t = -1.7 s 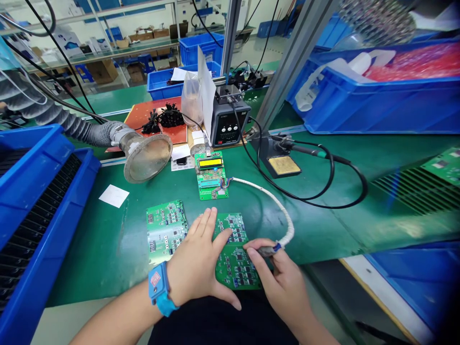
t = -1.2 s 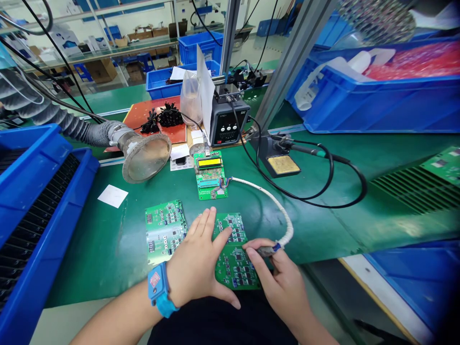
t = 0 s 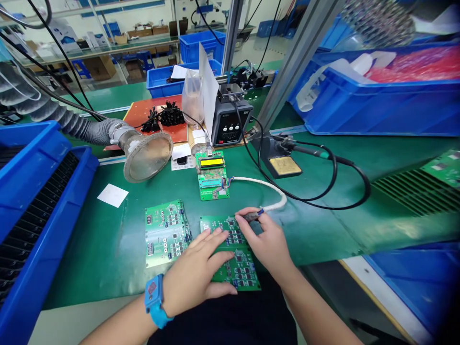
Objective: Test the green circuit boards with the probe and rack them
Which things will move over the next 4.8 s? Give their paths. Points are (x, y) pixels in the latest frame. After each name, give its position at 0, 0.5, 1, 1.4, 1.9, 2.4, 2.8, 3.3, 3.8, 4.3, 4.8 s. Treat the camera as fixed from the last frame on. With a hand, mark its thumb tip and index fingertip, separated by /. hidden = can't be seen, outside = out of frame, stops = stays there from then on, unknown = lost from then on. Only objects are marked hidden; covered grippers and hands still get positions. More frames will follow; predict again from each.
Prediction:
left hand: (236, 298)/(232, 256) (237, 299)/(232, 258) (238, 298)/(238, 270) (236, 299)/(234, 258) (234, 300)/(230, 237) stops

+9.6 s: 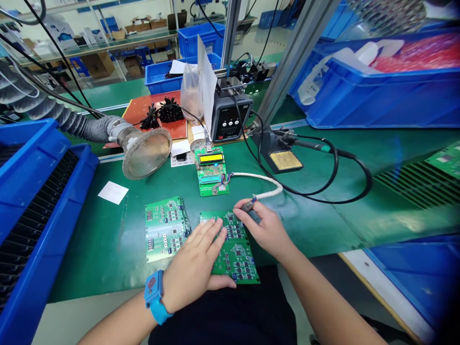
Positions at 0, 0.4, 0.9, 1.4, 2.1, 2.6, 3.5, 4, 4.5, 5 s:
test probe with white cable: (248, 206) (249, 205) (249, 207) (249, 207) (262, 212) (267, 242) (262, 246) stops
left hand: (233, 290)/(229, 231) (232, 289)/(229, 230) (232, 290)/(229, 231) (232, 290)/(228, 231) (234, 289)/(229, 231) (233, 289)/(230, 231) (235, 290)/(232, 230) (243, 291)/(229, 229) (230, 235)/(246, 220) (229, 232)/(243, 220)
right hand: (237, 209)/(235, 211) (237, 209)/(236, 211) (237, 209)/(235, 210) (238, 210)/(236, 211) (246, 214)/(244, 211) (251, 243)/(248, 240) (248, 245)/(246, 246) stops

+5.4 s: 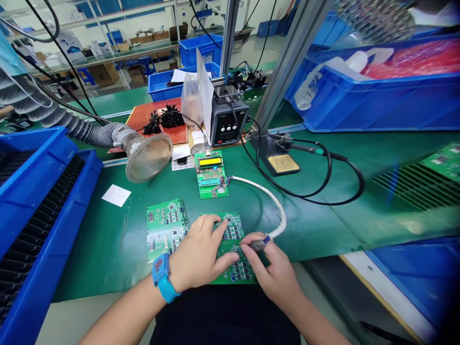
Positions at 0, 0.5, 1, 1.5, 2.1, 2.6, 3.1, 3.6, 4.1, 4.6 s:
test probe with white cable: (259, 244) (259, 244) (260, 214) (249, 211) (247, 211) (247, 213) (251, 213) (251, 212) (257, 207) (252, 212)
green circuit board: (229, 247) (229, 247) (180, 232) (164, 232) stops
left hand: (238, 259)/(229, 220) (241, 301)/(228, 223) (183, 273)/(181, 208) (233, 293)/(234, 251) (229, 285)/(231, 248) stops
right hand: (245, 245)/(243, 245) (246, 245)/(244, 245) (246, 214)/(244, 211) (237, 211)/(235, 208) (236, 212)/(235, 211) (236, 211)/(235, 214) (238, 211)/(236, 213) (238, 211)/(235, 211) (241, 207)/(238, 203) (238, 210)/(237, 209)

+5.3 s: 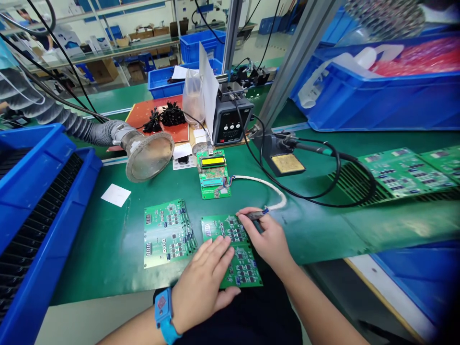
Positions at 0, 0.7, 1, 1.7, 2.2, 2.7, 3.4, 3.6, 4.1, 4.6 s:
left hand: (232, 286)/(236, 251) (233, 287)/(236, 251) (233, 286)/(235, 251) (233, 289)/(235, 251) (233, 288)/(235, 250) (232, 287)/(235, 250) (238, 288)/(242, 277) stops

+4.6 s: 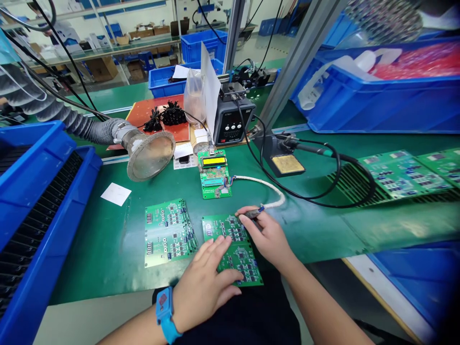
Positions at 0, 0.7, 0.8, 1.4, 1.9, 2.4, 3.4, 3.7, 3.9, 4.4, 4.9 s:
test probe with white cable: (253, 214) (252, 213) (252, 213) (253, 213) (254, 213) (268, 245) (266, 251) stops
left hand: (238, 288)/(240, 276) (240, 290)/(241, 277) (239, 290)/(240, 277) (240, 290)/(240, 278) (240, 290)/(240, 277) (238, 290)/(240, 278) (237, 289)/(239, 277) (233, 295)/(234, 242) (234, 304)/(234, 231) (242, 305)/(231, 222) (241, 306)/(229, 221)
right hand: (242, 215)/(238, 214) (242, 215)/(238, 214) (242, 215)/(238, 214) (242, 215)/(238, 214) (243, 216)/(239, 214) (255, 247)/(249, 245) stops

